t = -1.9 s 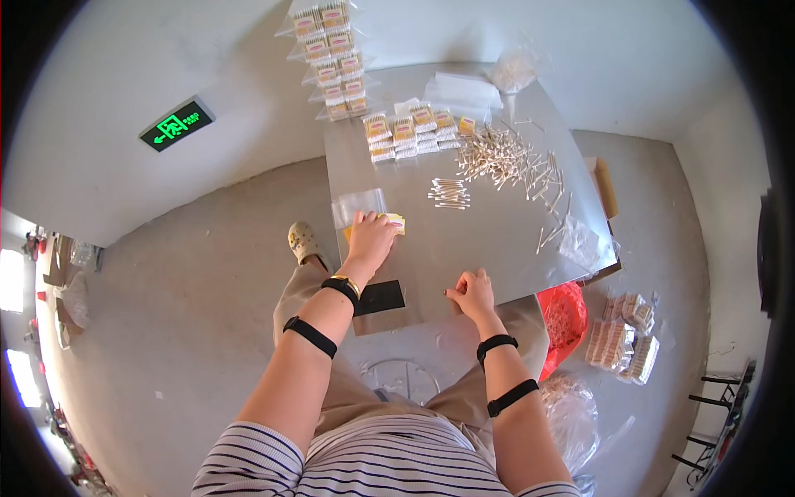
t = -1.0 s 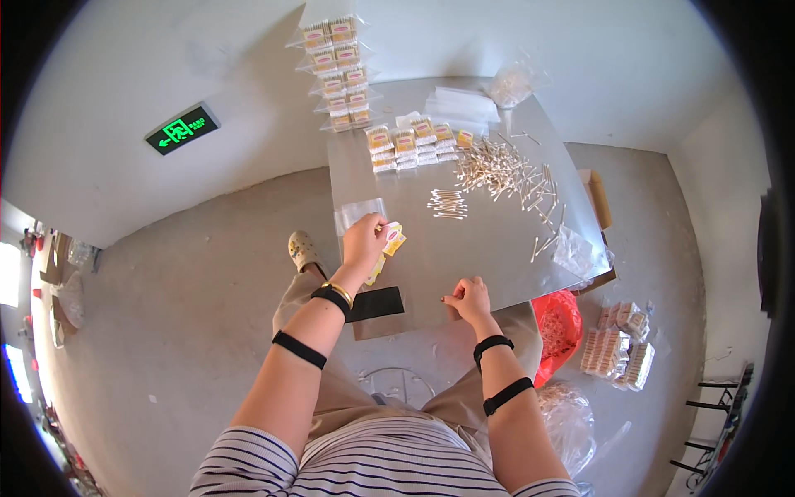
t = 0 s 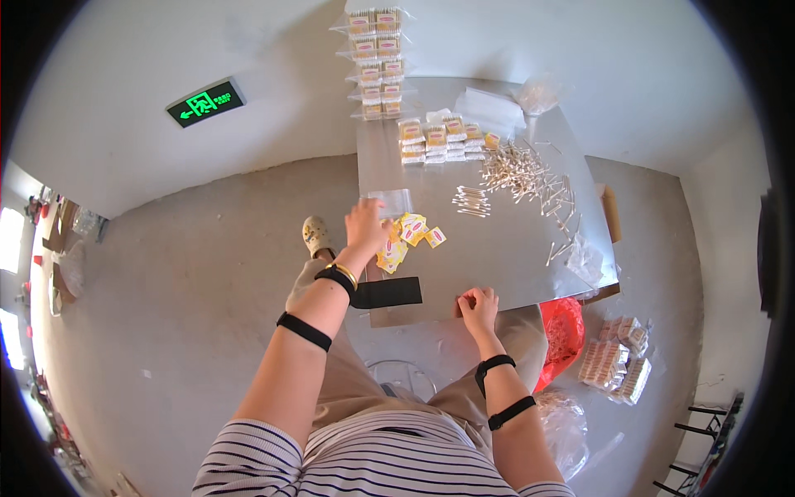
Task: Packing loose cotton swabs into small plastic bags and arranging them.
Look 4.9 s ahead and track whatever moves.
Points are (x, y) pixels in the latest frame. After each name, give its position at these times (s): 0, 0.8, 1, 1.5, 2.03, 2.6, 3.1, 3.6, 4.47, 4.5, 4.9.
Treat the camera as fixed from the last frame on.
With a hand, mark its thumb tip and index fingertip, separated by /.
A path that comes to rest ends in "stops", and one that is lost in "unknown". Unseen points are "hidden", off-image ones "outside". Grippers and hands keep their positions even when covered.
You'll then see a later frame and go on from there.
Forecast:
small clear plastic bag: (389, 203) (391, 209) (401, 234) (350, 253) (345, 268) (387, 295) (391, 320) (406, 349) (386, 338) (385, 338) (348, 318)
small clear plastic bag: hidden hidden hidden (396, 231) (395, 191) stops
left hand: (391, 221)/(380, 208) (385, 221)/(380, 222) (391, 251)/(385, 251) (355, 273)/(347, 272) (333, 281)/(330, 285) (390, 307)/(389, 306) (390, 326)/(395, 331) (370, 319)/(368, 297) (394, 363)/(390, 324) (393, 365)/(389, 325) (356, 334)/(350, 304)
right hand: (460, 300)/(464, 298) (444, 278)/(447, 280) (432, 250)/(424, 250) (406, 232)/(406, 234) (384, 256)/(379, 259) (392, 304)/(397, 300) (397, 329)/(402, 330) (416, 346)/(418, 343) (393, 342)/(385, 334) (391, 343)/(384, 335) (391, 330)/(386, 325)

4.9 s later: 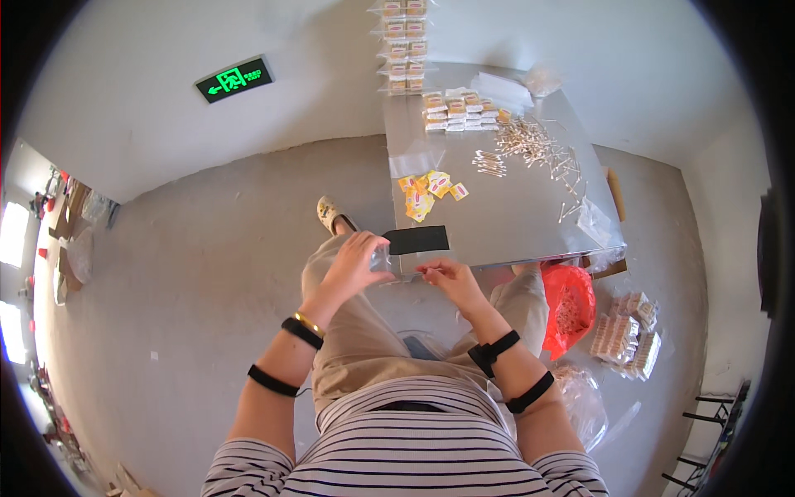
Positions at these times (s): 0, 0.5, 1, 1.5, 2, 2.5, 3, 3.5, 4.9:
small clear plastic bag: (383, 260) (380, 243) (394, 240) (394, 242) hidden hidden hidden hidden (387, 242)
neat row of cotton swabs: (489, 163) (489, 163) (489, 163) (489, 163) (489, 163) (489, 163) (491, 168) (490, 180) (483, 215)
left hand: (390, 277)/(386, 246) (381, 265)/(381, 237) (401, 267)/(401, 231) (398, 248)/(390, 230) (418, 231)/(409, 222) (484, 207)/(477, 184) (484, 163)/(481, 157) (480, 175)/(477, 173) (467, 250)/(474, 230)
right hand: (424, 272)/(418, 270) (439, 275)/(431, 275) (431, 276)/(423, 278) (440, 280)/(431, 282) (463, 257)/(456, 259) (501, 218)/(516, 200) (499, 218)/(514, 201) (497, 217)/(511, 200) (504, 219)/(513, 200)

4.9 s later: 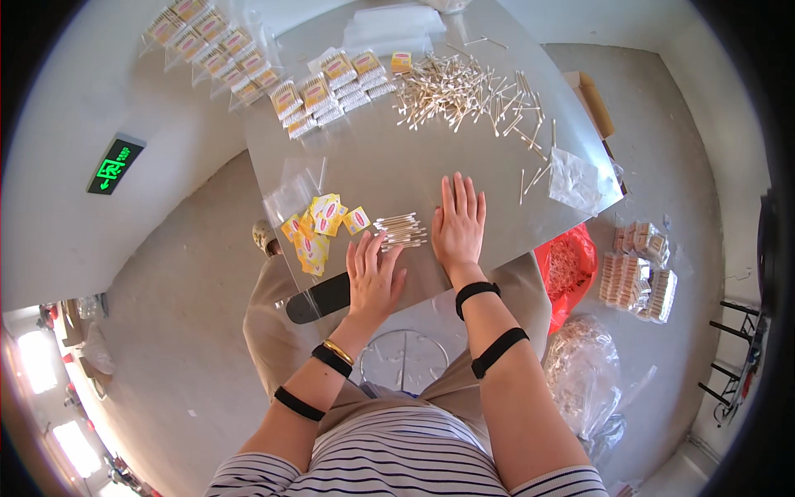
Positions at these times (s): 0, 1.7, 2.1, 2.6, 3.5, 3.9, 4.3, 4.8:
neat row of cotton swabs: (401, 231) (401, 232) (403, 233) (402, 232) (403, 231) (403, 232) (406, 244) (403, 259)
left hand: (400, 272)/(399, 247) (402, 273)/(398, 240) (405, 271)/(401, 236) (406, 268)/(402, 234) (407, 263)/(402, 227) (411, 257)/(402, 226) (412, 263)/(402, 236) (399, 278)/(368, 239)

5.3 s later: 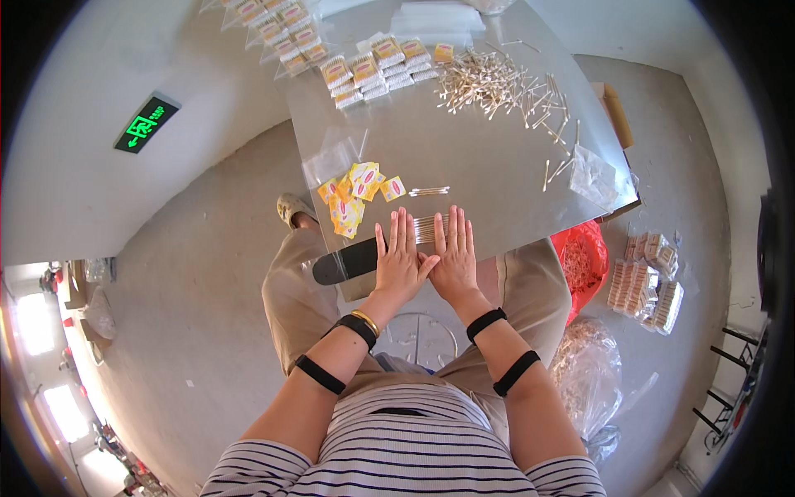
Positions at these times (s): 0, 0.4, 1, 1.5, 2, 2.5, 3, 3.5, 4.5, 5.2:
yellow label card: (393, 189) (393, 189) (393, 189) (393, 189) (393, 189) (393, 189) (396, 187) (413, 234) (419, 230) (362, 253)
neat row of cotton swabs: (425, 230) (431, 231) (438, 225) (443, 228) (427, 232) (426, 232) (426, 232) (426, 232) (428, 232) (370, 252)
left hand: (438, 258)/(406, 217) (439, 264)/(427, 221) (437, 261)/(428, 215) (441, 252)/(435, 209) (432, 259)/(408, 215) (415, 249)/(392, 211) (394, 188)/(388, 178) (410, 223)/(407, 220) (412, 217)/(405, 215) (349, 264)/(339, 263)
right hand: (419, 254)/(440, 214) (422, 254)/(441, 214) (440, 258)/(459, 217) (437, 258)/(457, 216) (424, 253)/(444, 209) (422, 255)/(441, 211) (420, 254)/(437, 210) (417, 254)/(437, 210) (416, 255)/(428, 211) (361, 279)/(369, 233)

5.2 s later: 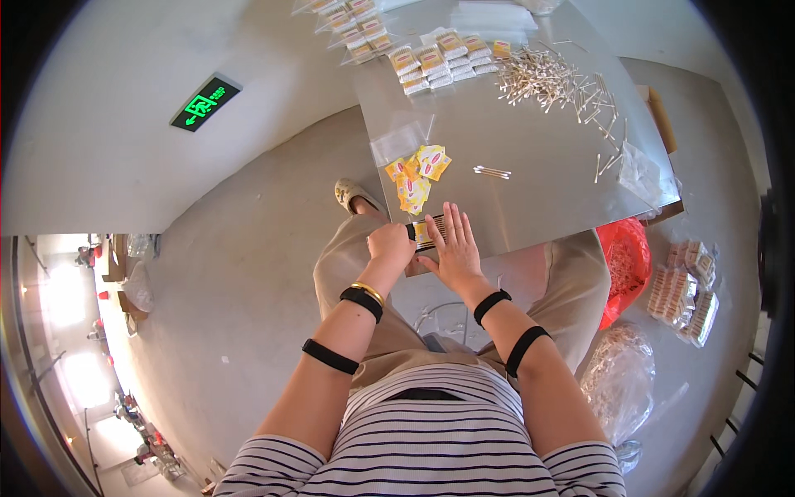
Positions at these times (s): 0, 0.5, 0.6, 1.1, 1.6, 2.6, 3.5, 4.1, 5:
yellow label card: (422, 232) (407, 235) (407, 236) (411, 237) (398, 241) (390, 243) stops
neat row of cotton swabs: (431, 231) (420, 234) (416, 234) (412, 238) (400, 242) (390, 244) stops
handful of loose cotton swabs: hidden hidden hidden hidden hidden hidden hidden (544, 99) (489, 140)
left hand: (407, 244)/(398, 242) (405, 241)/(397, 243) (406, 242)/(398, 244) (389, 230)/(395, 249) (392, 231)/(399, 245) (361, 225)/(368, 230) (500, 199)/(497, 167) (499, 202)/(494, 175) (422, 143)/(409, 130)
right hand: (419, 258)/(430, 214) (405, 266)/(413, 222) (404, 266)/(413, 223) (423, 260)/(436, 216) (413, 265)/(428, 218) (431, 254)/(431, 221) (585, 151)/(587, 142) (538, 108)/(534, 96) (536, 175)/(541, 158)

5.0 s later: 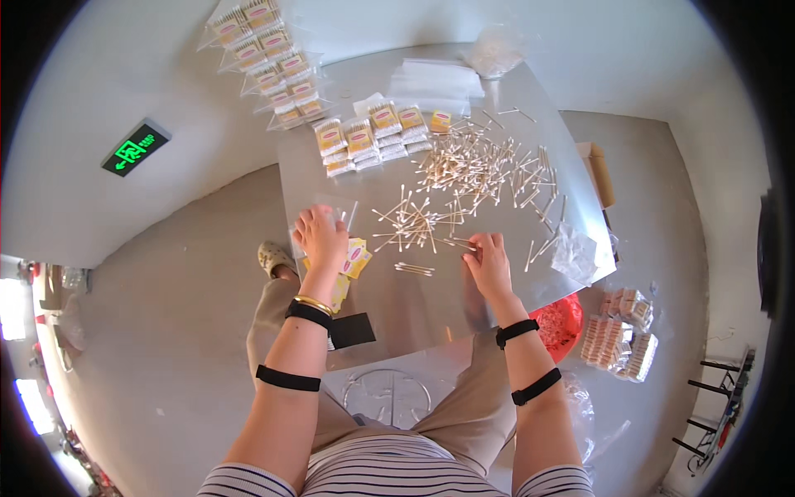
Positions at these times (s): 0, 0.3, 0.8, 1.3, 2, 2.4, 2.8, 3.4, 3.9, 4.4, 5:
handful of loose cotton swabs: (416, 222) (406, 226) (423, 228) (417, 245) (413, 245) (415, 243) (421, 249) (404, 256) (424, 244) (424, 250) (432, 252)
left hand: (345, 226)/(332, 212) (338, 233)/(334, 232) (427, 228)/(413, 190) (420, 281)/(406, 231) (419, 277)/(391, 225) (423, 271)/(404, 224) (422, 274)/(411, 233) (400, 265)/(410, 248) (443, 267)/(436, 227) (416, 276)/(399, 229) (430, 284)/(423, 219)
right hand: (463, 259)/(470, 243) (427, 246)/(429, 240) (453, 238)/(449, 214) (431, 242)/(422, 219) (428, 255)/(434, 220) (422, 256)/(425, 222) (440, 254)/(438, 238) (455, 231)/(455, 228) (505, 285)/(509, 283) (483, 263)/(488, 256) (478, 247)/(477, 237)

